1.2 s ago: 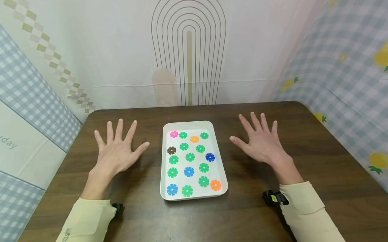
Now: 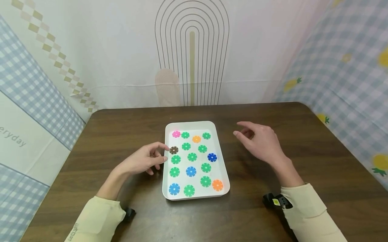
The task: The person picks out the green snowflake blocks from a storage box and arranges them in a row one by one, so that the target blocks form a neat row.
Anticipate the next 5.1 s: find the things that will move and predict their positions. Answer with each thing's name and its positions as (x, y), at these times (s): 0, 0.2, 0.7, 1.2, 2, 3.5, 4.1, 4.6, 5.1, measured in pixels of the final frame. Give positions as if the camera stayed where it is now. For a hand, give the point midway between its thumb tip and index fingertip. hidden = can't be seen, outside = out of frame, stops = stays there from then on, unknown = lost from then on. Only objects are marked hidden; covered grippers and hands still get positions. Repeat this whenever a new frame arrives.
green snowflake block: (189, 191) (189, 191) (189, 191) (189, 191) (189, 191) (183, 193) (182, 193) stops
left hand: (170, 154) (171, 156) (170, 159) (167, 162) (163, 165) stops
right hand: (237, 128) (236, 130) (235, 132) (226, 137) (186, 181) (184, 193) stops

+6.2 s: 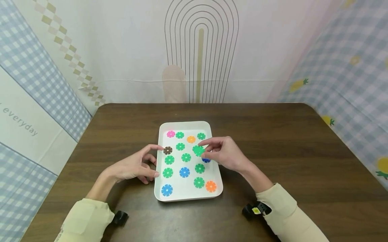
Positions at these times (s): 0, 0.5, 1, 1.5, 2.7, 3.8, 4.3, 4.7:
green snowflake block: (198, 151) (215, 136) (223, 136) (221, 142) (220, 147) stops
right hand: (202, 151) (217, 136) (225, 135) (223, 141) (222, 147) (220, 142) (211, 151) (207, 166)

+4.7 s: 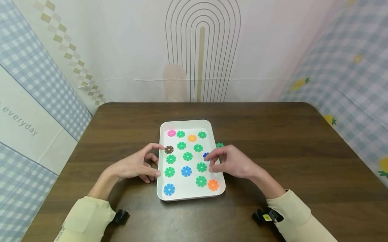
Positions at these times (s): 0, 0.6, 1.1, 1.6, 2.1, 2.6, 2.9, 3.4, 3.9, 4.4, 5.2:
green snowflake block: (201, 182) (201, 182) (201, 182) (200, 181) (200, 181) (202, 181) (201, 181) (200, 183) (200, 191) (199, 190) (196, 191)
right hand: (209, 165) (207, 174) (203, 178) (202, 180) (201, 181) (204, 180) (203, 180) (202, 181) (199, 185) (198, 190) (196, 192)

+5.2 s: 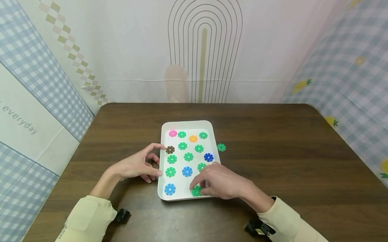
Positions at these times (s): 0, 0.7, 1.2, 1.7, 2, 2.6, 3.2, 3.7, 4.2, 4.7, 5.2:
green snowflake block: (196, 191) (196, 174) (203, 160) (211, 151) (219, 146) (230, 142) (233, 145) (231, 146) stops
right hand: (196, 192) (197, 174) (204, 160) (212, 152) (220, 146) (232, 141) (234, 144) (233, 145) (233, 145) (234, 146) (230, 142)

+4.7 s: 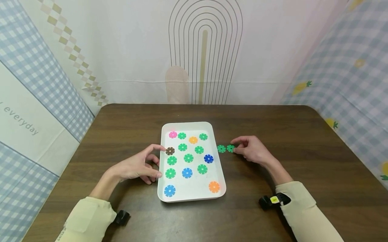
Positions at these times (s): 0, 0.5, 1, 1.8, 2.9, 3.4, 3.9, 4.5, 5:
green snowflake block: (202, 169) (202, 169) (202, 169) (202, 169) (203, 169) (205, 168) (204, 168) (205, 163) (210, 153)
right hand: (234, 147) (230, 143) (214, 155) (205, 168) (205, 169) (205, 169) (205, 168) (207, 162) (212, 153)

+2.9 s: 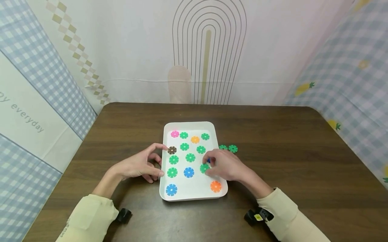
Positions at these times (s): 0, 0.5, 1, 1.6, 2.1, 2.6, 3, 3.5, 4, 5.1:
green snowflake block: (205, 169) (206, 168) (206, 168) (207, 163) (211, 153) (227, 146) (234, 146) (240, 144) (244, 146) (244, 149)
right hand: (206, 169) (207, 169) (207, 168) (209, 162) (214, 153) (230, 146) (236, 145) (242, 145) (247, 146) (247, 149)

